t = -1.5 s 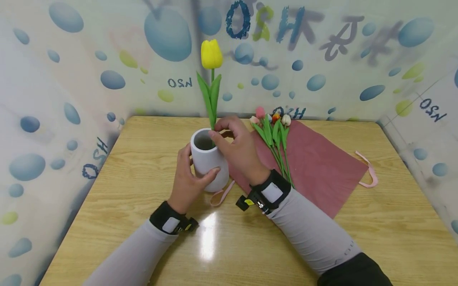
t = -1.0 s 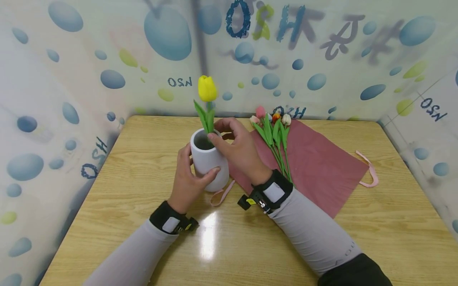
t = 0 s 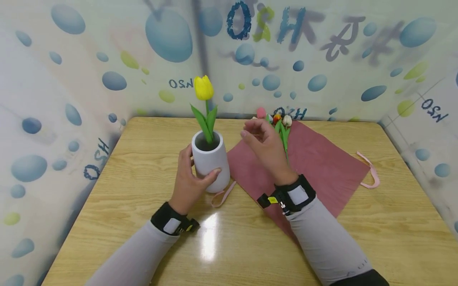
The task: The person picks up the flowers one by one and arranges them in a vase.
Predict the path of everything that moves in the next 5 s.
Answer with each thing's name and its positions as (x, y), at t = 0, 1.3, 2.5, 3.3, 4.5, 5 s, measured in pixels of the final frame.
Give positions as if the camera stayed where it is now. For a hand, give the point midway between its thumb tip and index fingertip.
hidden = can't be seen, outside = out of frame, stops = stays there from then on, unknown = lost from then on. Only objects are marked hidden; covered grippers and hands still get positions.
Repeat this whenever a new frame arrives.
white tulip: (278, 144) (278, 144) (278, 144) (280, 144) (286, 122) (290, 117)
right hand: (240, 129) (276, 138) (275, 147) (277, 146) (279, 128) (283, 125)

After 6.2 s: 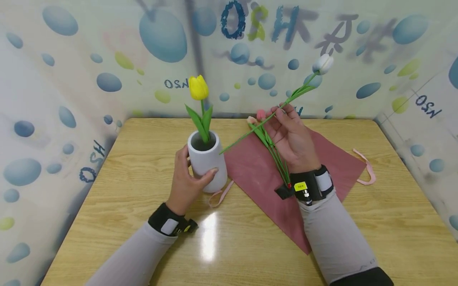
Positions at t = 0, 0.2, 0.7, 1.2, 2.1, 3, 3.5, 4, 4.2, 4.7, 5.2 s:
white tulip: (284, 104) (280, 98) (268, 84) (239, 78) (211, 96) (214, 118) stops
right hand: (278, 109) (274, 102) (255, 94) (224, 103) (207, 124) (206, 131) (222, 131) (255, 124) (268, 122) (279, 136) (278, 152)

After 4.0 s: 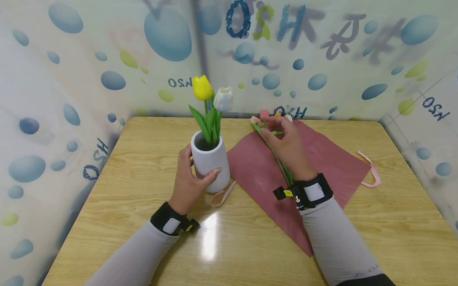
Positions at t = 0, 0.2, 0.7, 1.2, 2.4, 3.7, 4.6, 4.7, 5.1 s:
cream tulip with pink tinge: (287, 147) (287, 147) (287, 147) (287, 147) (290, 150) (300, 143) (303, 129) (302, 127) (295, 121)
right hand: (260, 125) (272, 122) (282, 137) (282, 153) (283, 158) (287, 138) (290, 125) (289, 123) (288, 118)

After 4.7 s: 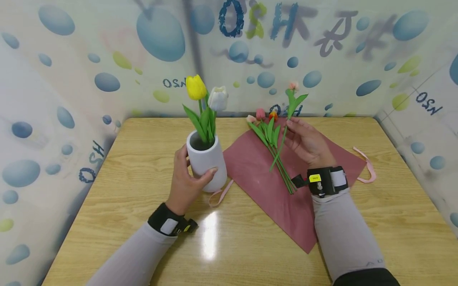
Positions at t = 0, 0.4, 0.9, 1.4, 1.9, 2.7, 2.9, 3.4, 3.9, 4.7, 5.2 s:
cream tulip with pink tinge: (287, 124) (282, 118) (273, 106) (266, 91) (250, 82) (218, 92) (218, 93) (225, 114) (222, 125) stops
right hand: (284, 121) (283, 117) (271, 106) (252, 99) (228, 110) (209, 128) (209, 129) (206, 137) (209, 141) (257, 122) (273, 123)

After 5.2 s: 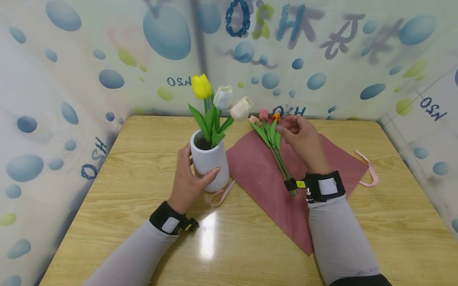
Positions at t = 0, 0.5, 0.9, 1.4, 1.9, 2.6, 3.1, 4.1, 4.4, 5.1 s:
pale peach tulip: (270, 146) (270, 146) (270, 147) (269, 147) (269, 147) (267, 142) (267, 130) (289, 111) (293, 111) (285, 100)
right hand: (277, 124) (269, 141) (265, 148) (265, 154) (264, 150) (264, 143) (263, 134) (282, 115) (287, 112) (272, 109)

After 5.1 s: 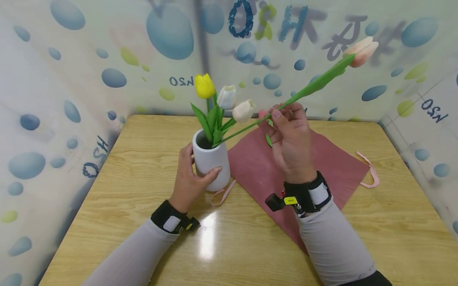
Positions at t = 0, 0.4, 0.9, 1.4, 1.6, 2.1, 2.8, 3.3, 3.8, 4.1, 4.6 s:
cream tulip with pink tinge: (228, 125) (228, 125) (228, 125) (228, 125) (228, 125) (228, 125) (212, 141) (196, 136) (198, 134) (203, 140) (209, 143)
pale peach tulip: (298, 95) (281, 88) (244, 85) (223, 96) (235, 111) (233, 124) (213, 119) (201, 117) (203, 116) (206, 118) (219, 129)
right hand: (275, 109) (251, 111) (225, 122) (214, 127) (213, 126) (213, 131) (215, 130) (198, 136) (199, 133) (209, 134) (253, 126)

